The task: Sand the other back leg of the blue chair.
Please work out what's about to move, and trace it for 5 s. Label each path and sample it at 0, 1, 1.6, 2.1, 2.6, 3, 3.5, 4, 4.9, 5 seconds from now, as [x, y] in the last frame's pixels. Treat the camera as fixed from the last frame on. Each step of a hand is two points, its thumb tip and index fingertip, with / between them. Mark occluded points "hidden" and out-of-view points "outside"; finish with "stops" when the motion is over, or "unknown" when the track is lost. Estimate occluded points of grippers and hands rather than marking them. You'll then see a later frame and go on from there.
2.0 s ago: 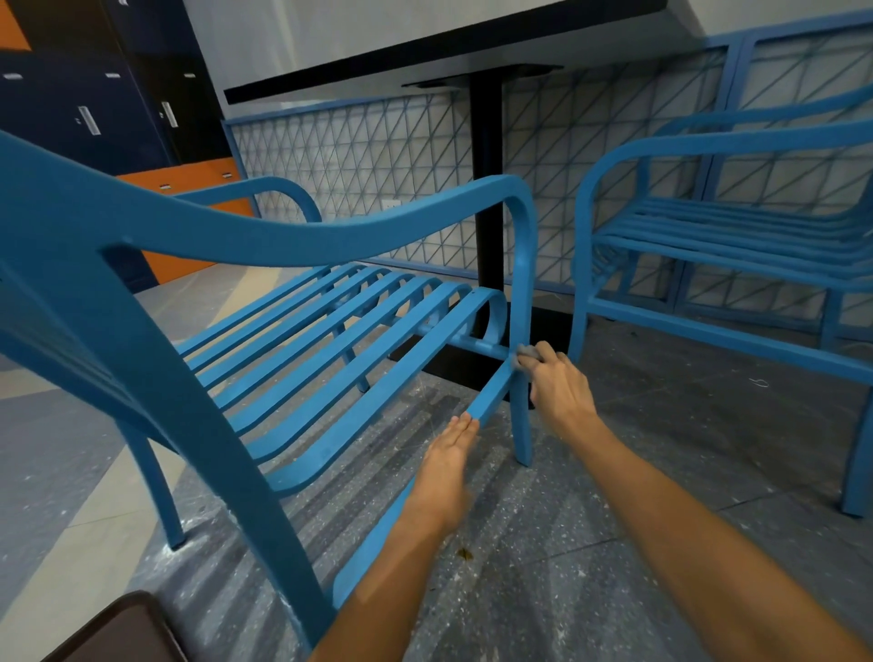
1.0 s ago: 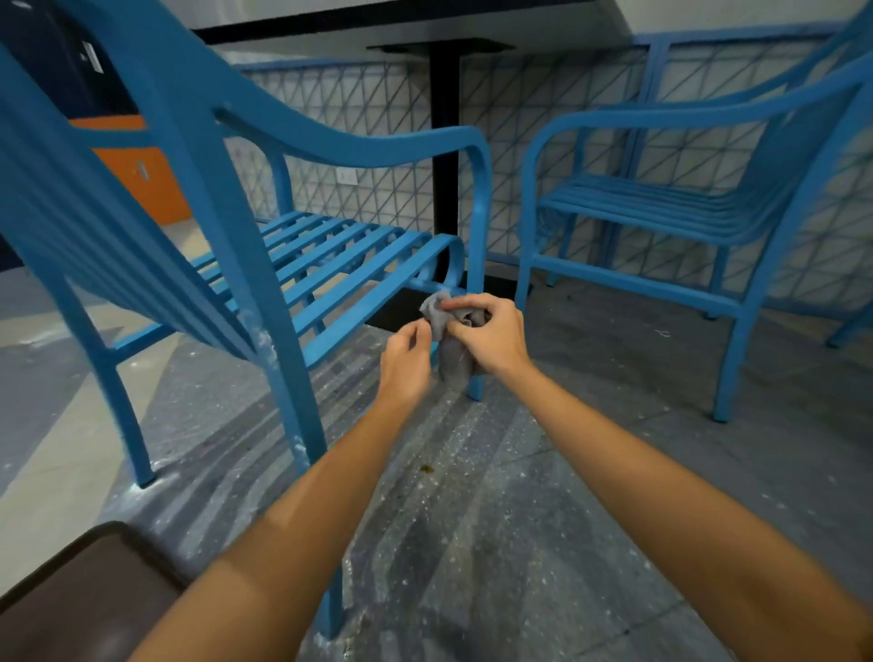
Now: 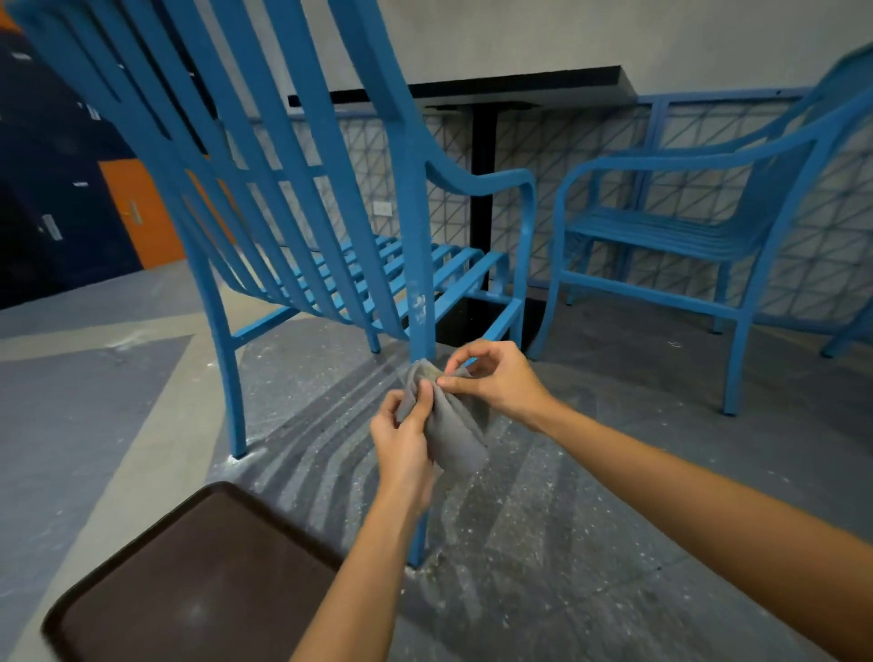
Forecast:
gray sandpaper sheet: [447, 418] [423, 287] [422, 317] [421, 318] [420, 305] [424, 344] [425, 350] [422, 380] [425, 408] [421, 403]
left hand: [428, 384]/[431, 388] [428, 297]/[403, 260] [420, 336]/[407, 296] [418, 340]/[412, 300] [416, 326]/[407, 280] [423, 359]/[413, 321] [424, 364]/[412, 325] [417, 396]/[414, 356] [420, 425]/[414, 386] [422, 408]/[412, 377]
right hand: [438, 383]/[448, 375] [429, 279]/[421, 274] [433, 283]/[425, 282] [434, 286]/[425, 284] [431, 310]/[426, 304] [430, 317]/[429, 311] [433, 337]/[432, 329] [433, 349]/[433, 344] [435, 383]/[432, 378] [438, 385]/[436, 379]

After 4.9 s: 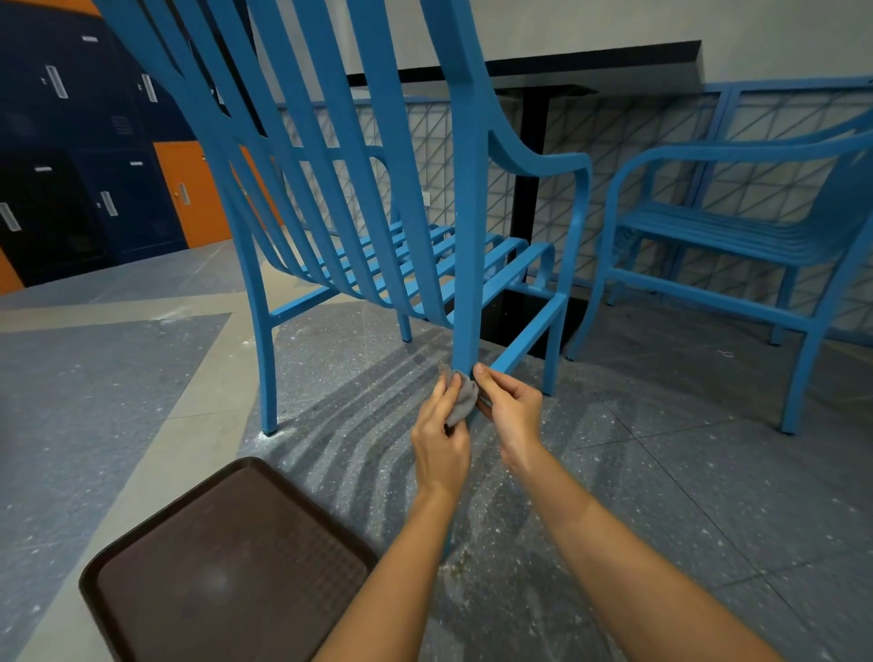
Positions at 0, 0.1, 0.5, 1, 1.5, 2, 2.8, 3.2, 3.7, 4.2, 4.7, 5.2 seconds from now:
gray sandpaper sheet: [464, 399] [461, 393] [457, 404] [452, 405] [460, 418] [463, 376] [448, 446] [453, 423] [444, 452] [450, 448] [441, 492] [451, 457]
left hand: [457, 416]/[454, 375] [461, 399]/[453, 365] [466, 397]/[453, 379] [463, 397]/[453, 379] [467, 409]/[464, 400] [473, 370]/[464, 356] [455, 438]/[455, 429] [462, 409]/[452, 398] [450, 447]/[448, 446] [452, 438]/[441, 423] [445, 481]/[447, 470] [455, 437]/[454, 427]
right hand: [476, 373]/[473, 368] [479, 375]/[477, 369] [478, 385]/[477, 376] [482, 384]/[480, 379] [484, 383]/[477, 382] [477, 401]/[478, 395] [479, 408]/[482, 400] [467, 423]/[470, 419] [467, 425]/[464, 428] [467, 429]/[460, 430] stops

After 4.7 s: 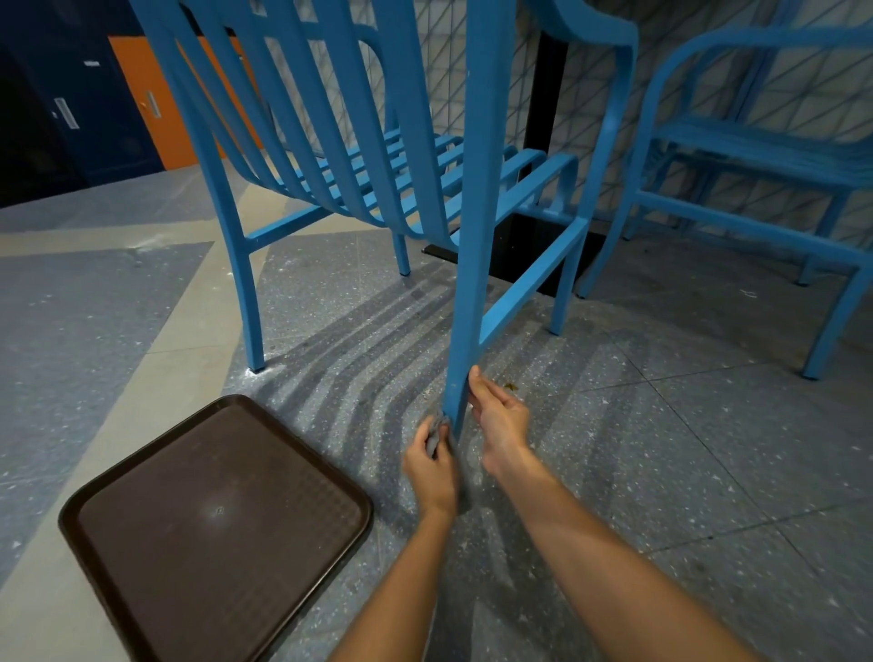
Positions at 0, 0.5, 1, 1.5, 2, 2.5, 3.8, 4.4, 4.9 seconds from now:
gray sandpaper sheet: [439, 437] [452, 401] [441, 417] [443, 399] [430, 429] [437, 420] [429, 448] [432, 461] [435, 456]
left hand: [444, 426]/[446, 413] [457, 378]/[456, 367] [450, 398]/[451, 393] [454, 382]/[448, 373] [441, 409]/[449, 414] [449, 401]/[454, 399] [440, 432]/[448, 436] [441, 444]/[449, 445] [446, 438]/[445, 431]
right hand: [465, 374]/[464, 374] [467, 374]/[461, 376] [468, 373]/[467, 375] [468, 372]/[468, 374] [469, 374]/[469, 376] [467, 375]/[470, 376] [468, 392]/[465, 389] [467, 437]/[449, 434] [471, 433]/[448, 433]

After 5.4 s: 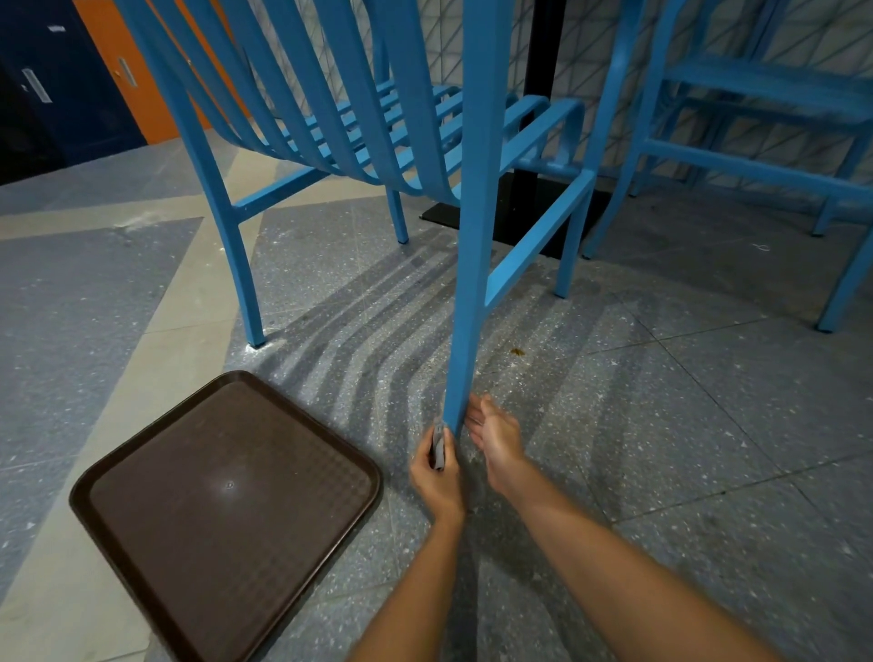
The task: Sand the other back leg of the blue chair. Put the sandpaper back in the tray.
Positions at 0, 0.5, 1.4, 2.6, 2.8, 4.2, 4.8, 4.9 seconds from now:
gray sandpaper sheet: [439, 445] [444, 437] [446, 444] [439, 473] [418, 462] [147, 127] hidden hidden
left hand: [447, 431]/[442, 424] [451, 422]/[439, 413] [449, 448]/[437, 420] [416, 446]/[415, 434] [396, 449]/[409, 434] [133, 73]/outside unknown
right hand: [480, 404]/[460, 403] [480, 407]/[453, 423] [480, 410]/[453, 424] [460, 446]/[458, 447] [442, 450]/[448, 451] [177, 84]/[204, 86] unknown

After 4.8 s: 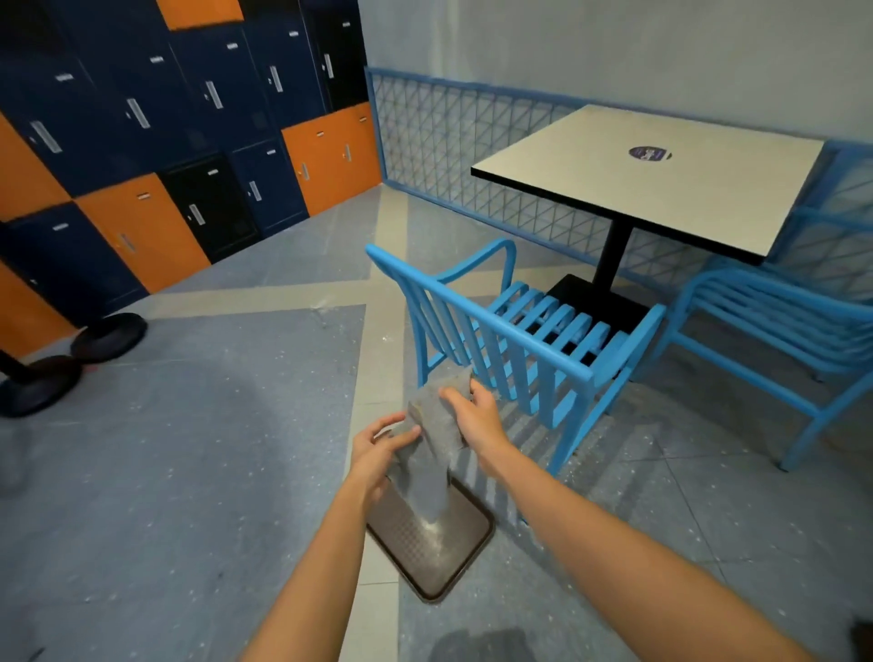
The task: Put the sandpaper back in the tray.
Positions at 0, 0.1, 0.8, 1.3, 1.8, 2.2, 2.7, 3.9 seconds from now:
gray sandpaper sheet: [432, 437] [421, 424] [380, 365] [418, 304] [393, 294] [376, 351] [407, 435] [424, 511]
left hand: [423, 434]/[411, 419] [408, 423]/[395, 415] [354, 312]/[414, 332] [404, 293]/[407, 295] [384, 276]/[392, 275] [367, 327]/[376, 329] [399, 420]/[406, 417] [418, 504]/[422, 491]
right hand: [442, 391]/[440, 387] [433, 369]/[432, 373] [363, 318]/[365, 323] [434, 265]/[444, 274] [415, 276]/[417, 305] [401, 341]/[404, 347] [414, 443]/[422, 436] [429, 522]/[443, 513]

